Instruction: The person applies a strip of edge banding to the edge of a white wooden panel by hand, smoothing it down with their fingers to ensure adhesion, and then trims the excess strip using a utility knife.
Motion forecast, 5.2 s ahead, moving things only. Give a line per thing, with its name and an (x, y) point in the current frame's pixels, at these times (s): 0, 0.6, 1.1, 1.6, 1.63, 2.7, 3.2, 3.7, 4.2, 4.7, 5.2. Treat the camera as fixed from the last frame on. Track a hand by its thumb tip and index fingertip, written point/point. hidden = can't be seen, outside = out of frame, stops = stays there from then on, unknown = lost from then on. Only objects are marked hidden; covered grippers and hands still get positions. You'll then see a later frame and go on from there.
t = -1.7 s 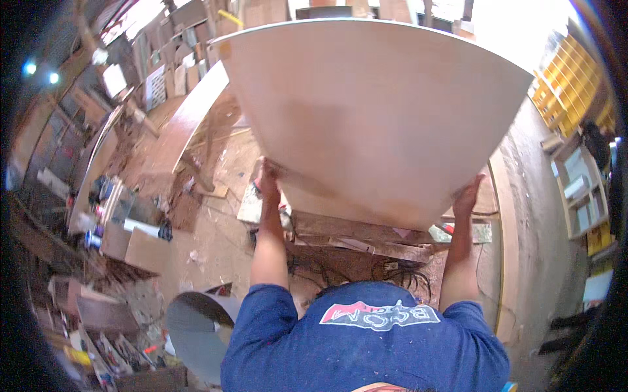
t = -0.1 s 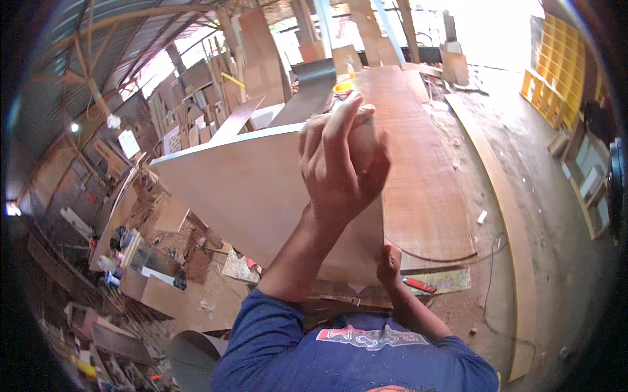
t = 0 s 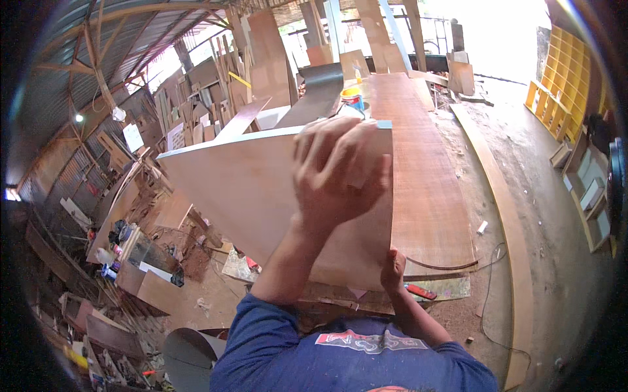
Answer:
white wooden panel: (289, 208) (302, 203) (305, 203) (317, 202) (317, 203) (289, 206) (303, 206) (299, 198) (300, 194) (303, 195) (312, 196)
left hand: (365, 152)/(358, 127) (315, 112)/(317, 108) (334, 100)/(328, 109) (305, 130)/(311, 101) (309, 135)/(316, 104) (197, 162)/(201, 142) (166, 166)/(166, 151) (172, 166)/(165, 148) (234, 153)/(226, 137) (292, 144)/(292, 120) (229, 144)/(226, 120)
right hand: (393, 251)/(381, 257) (398, 250)/(388, 263) (399, 248)/(387, 260) (403, 244)/(389, 255) (404, 244)/(389, 255) (427, 250)/(417, 242) (402, 251)/(407, 248) (398, 246)/(384, 245) (401, 242)/(385, 252) (409, 238)/(394, 239) (391, 235)/(399, 223)

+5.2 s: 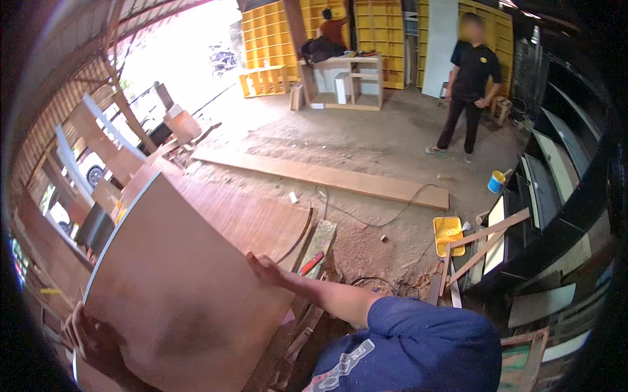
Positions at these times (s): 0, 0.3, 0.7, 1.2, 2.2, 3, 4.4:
white wooden panel: (177, 299) (180, 302) (176, 321) (173, 322) (172, 321) (160, 341) (157, 360)
left hand: (94, 317)/(75, 301) (88, 312)/(76, 301) (95, 317)/(79, 298) (94, 312)/(76, 294) (102, 281)/(84, 271) (94, 311)/(83, 304) (86, 359)/(72, 350)
right hand: (247, 265)/(240, 253) (225, 230)/(225, 212) (125, 262)/(114, 231) (112, 303)/(98, 281) (148, 227)/(141, 211) (155, 208)/(133, 196) (163, 200)/(140, 184)

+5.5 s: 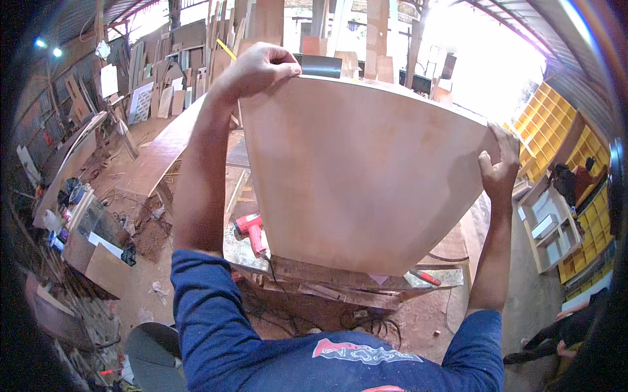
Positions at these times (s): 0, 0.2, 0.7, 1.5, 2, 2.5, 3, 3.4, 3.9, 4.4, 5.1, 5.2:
white wooden panel: (358, 178) (358, 177) (356, 180) (395, 178) (394, 171) (362, 164) (319, 209) (272, 274) (282, 284) (291, 299) (297, 237) (293, 230)
left hand: (296, 70)/(292, 72) (302, 75)/(294, 75) (303, 63)/(294, 70) (241, 70)/(239, 68) (215, 116)/(211, 107) (235, 181)/(234, 180) (162, 252)/(168, 252) (155, 357)/(161, 350) (172, 358)/(178, 352) (194, 350)/(197, 347) (216, 230)/(219, 234) (218, 218)/(219, 224)
right hand: (490, 155)/(493, 123) (489, 156)/(493, 124) (485, 154)/(492, 123) (485, 153)/(492, 123) (445, 231)/(431, 230) (431, 226)/(417, 240) (409, 208)/(392, 230) (351, 229)/(344, 250) (341, 245)/(339, 261) (333, 259)/(333, 274) (353, 228)/(353, 243) (351, 224)/(350, 238)

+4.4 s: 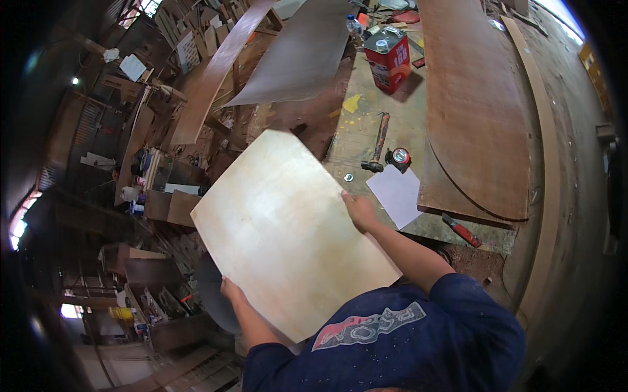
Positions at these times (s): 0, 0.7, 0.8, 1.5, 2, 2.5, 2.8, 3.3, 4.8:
white wooden panel: (292, 235) (312, 167) (310, 159) (316, 150) (339, 140) (324, 132) stops
edge banding strip: (466, 197) (466, 197) (466, 197) (466, 197) (466, 197) (459, 184) (458, 185) (399, 199) (424, 237)
left hand: (223, 275)/(229, 272) (244, 162)/(250, 165) (246, 150)/(250, 155) (261, 126)/(261, 127) (265, 123)/(263, 123) (272, 148)/(274, 146) (335, 190)/(336, 189) (393, 168)/(402, 171) (339, 95)/(342, 120)
right hand: (343, 192)/(350, 205) (379, 150)/(383, 166) (377, 144)/(381, 160) (379, 118)/(395, 117) (373, 116)/(393, 118) (448, 185)/(454, 182) (452, 181)/(457, 179) (404, 213)/(402, 216) (463, 302)/(467, 298)

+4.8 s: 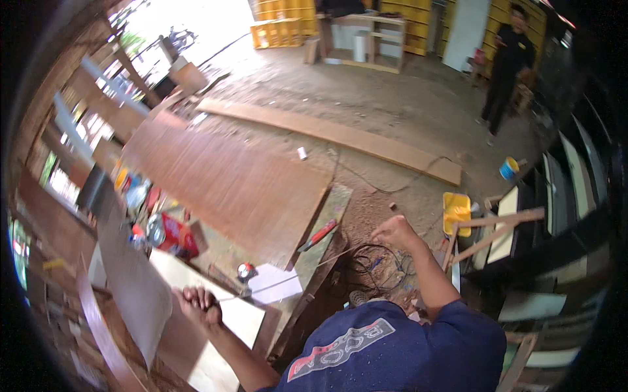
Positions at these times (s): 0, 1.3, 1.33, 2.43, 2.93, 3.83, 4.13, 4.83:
edge banding strip: (299, 272) (308, 278) (306, 279) (266, 347) (282, 349) (253, 367) outside outside
left hand: (172, 289)/(188, 298) (267, 273)/(271, 269) (267, 274)/(271, 271) (211, 366)/(225, 375) (226, 355)/(237, 360) (218, 381)/(216, 378) outside outside
right hand: (377, 239)/(374, 236) (324, 282)/(319, 275) (323, 284)/(319, 276) (268, 366)/(266, 354) (286, 368)/(286, 359) (275, 376)/(283, 373) (281, 364)/(288, 360) (248, 356)/(248, 349)

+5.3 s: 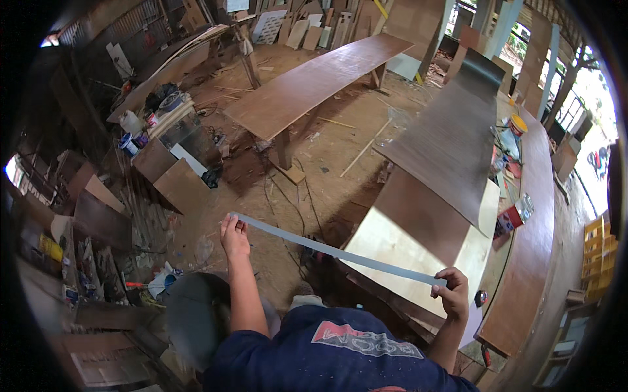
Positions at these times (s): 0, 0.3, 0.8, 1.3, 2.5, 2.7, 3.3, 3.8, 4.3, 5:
edge banding strip: (334, 252) (316, 225) (290, 208) (242, 166) (200, 118) (187, 101) (173, 78) (190, 76) (211, 58) (214, 56)
left hand: (234, 217)/(229, 214) (223, 213)/(224, 213) (197, 235)/(201, 239) (170, 185)/(172, 186) (189, 100)/(184, 95) (174, 95)/(169, 91) (164, 91)/(163, 87) (177, 84)/(178, 84) (194, 74)/(196, 74) (196, 77)/(197, 78)
right hand: (433, 287)/(438, 277) (416, 247)/(419, 238) (397, 204)/(396, 209) (359, 159)/(352, 165) (220, 130)/(220, 128) (213, 101)/(215, 102) (178, 68)/(180, 64) (200, 57)/(203, 55) (215, 38)/(216, 37) (220, 33)/(222, 33)

